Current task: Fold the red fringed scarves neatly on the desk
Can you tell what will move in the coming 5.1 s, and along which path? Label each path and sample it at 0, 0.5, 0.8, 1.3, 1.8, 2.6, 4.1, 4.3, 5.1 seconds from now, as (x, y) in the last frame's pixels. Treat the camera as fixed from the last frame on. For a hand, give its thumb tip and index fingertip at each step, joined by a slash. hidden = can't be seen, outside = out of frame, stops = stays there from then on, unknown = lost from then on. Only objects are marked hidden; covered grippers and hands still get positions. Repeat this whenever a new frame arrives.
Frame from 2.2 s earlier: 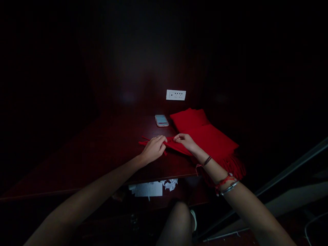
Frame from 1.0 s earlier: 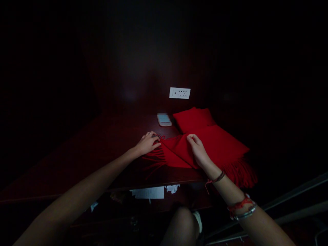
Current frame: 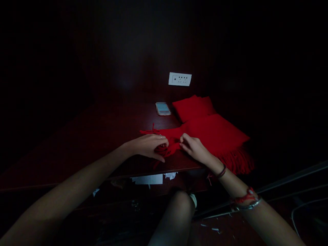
left hand: (164, 152)/(166, 146) (163, 133)/(163, 133) (172, 148)/(171, 133) (166, 142)/(170, 137) (164, 154)/(168, 155) (158, 149)/(165, 140) (152, 137)/(152, 136) (146, 130)/(146, 128) (158, 145)/(161, 145)
right hand: (181, 144)/(178, 143) (179, 144)/(174, 138) (177, 138)/(176, 139) (173, 142)/(174, 142) (181, 153)/(178, 155) (172, 149)/(169, 149) (172, 144)/(172, 146) (168, 158)/(168, 157) (169, 159)/(166, 151)

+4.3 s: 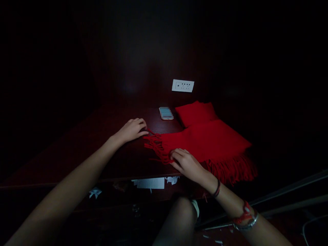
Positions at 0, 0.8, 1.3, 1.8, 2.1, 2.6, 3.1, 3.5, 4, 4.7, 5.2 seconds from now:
left hand: (150, 134)/(150, 131) (161, 149)/(164, 149) (163, 149)/(166, 140) (156, 136)/(159, 134) (146, 131)/(145, 131) (161, 161)/(165, 157) (139, 153)/(134, 151) (157, 166)/(160, 162) (155, 148)/(159, 146) (150, 159)/(157, 159) (165, 161)/(166, 163)
right hand: (171, 162)/(171, 161) (172, 163)/(169, 156) (173, 161)/(168, 153) (173, 159)/(168, 146) (174, 158)/(168, 149) (173, 156)/(170, 144) (173, 156)/(170, 145) (173, 156)/(168, 147) (169, 159)/(165, 147) (173, 159)/(169, 146) (176, 157)/(170, 147)

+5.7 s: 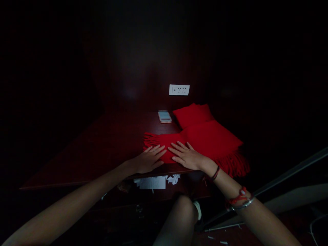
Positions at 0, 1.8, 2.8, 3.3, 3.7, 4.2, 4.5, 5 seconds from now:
red fringed scarf: (202, 141) (207, 138) (206, 141) (208, 145) (211, 147) (216, 127) (198, 82) (144, 136)
right hand: (172, 160)/(168, 149) (237, 139)/(235, 128) (209, 130)/(201, 125) (210, 131)/(203, 128) (217, 140)/(212, 140) (230, 115)/(224, 116) (215, 55)/(214, 61) (145, 152)/(145, 145)

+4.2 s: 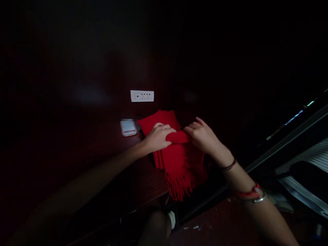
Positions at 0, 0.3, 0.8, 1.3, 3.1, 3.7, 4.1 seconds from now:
red fringed scarf: (177, 145) (152, 104) (93, 168) (80, 176) (97, 169) (82, 174) (83, 175)
left hand: (171, 139)/(176, 133) (142, 86)/(143, 79) (65, 187)/(80, 180) (32, 182)/(53, 167) (88, 186)/(90, 166) (75, 173)/(79, 160) (76, 173)/(80, 159)
right hand: (189, 132)/(184, 133) (165, 77)/(166, 80) (96, 193)/(95, 181) (89, 178)/(101, 170) (126, 154)/(123, 144) (102, 184)/(90, 178) (112, 159)/(110, 153)

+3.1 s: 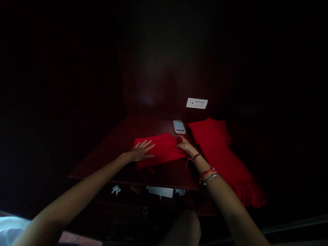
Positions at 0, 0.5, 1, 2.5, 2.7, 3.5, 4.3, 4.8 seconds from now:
red fringed scarf: (158, 149) (151, 148) (151, 149) (155, 148) (154, 151) (140, 149) stops
left hand: (154, 157)/(154, 146) (147, 147)/(149, 140) (147, 147)/(149, 139) (138, 144)/(139, 137) (131, 145)/(134, 139) (141, 141)/(140, 133) (151, 143)/(150, 136) (188, 144)/(188, 141)
right hand: (177, 146)/(176, 138) (162, 159)/(156, 152) (170, 145)/(168, 141) (192, 132)/(192, 126) (197, 139)/(196, 134) unknown

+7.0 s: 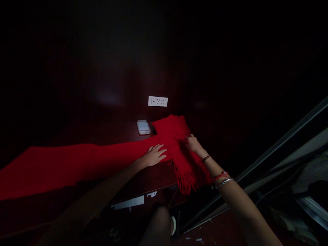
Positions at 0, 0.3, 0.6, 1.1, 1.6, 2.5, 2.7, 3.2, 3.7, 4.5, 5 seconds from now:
right hand: (185, 144)/(184, 143) (180, 154)/(178, 148) (186, 144)/(183, 143) (176, 146)/(173, 141) (172, 137)/(173, 133) (174, 134)/(172, 132) (183, 127)/(181, 127) (174, 133)/(172, 132) (173, 132)/(171, 129) (173, 137)/(172, 131) (175, 135)/(172, 134)

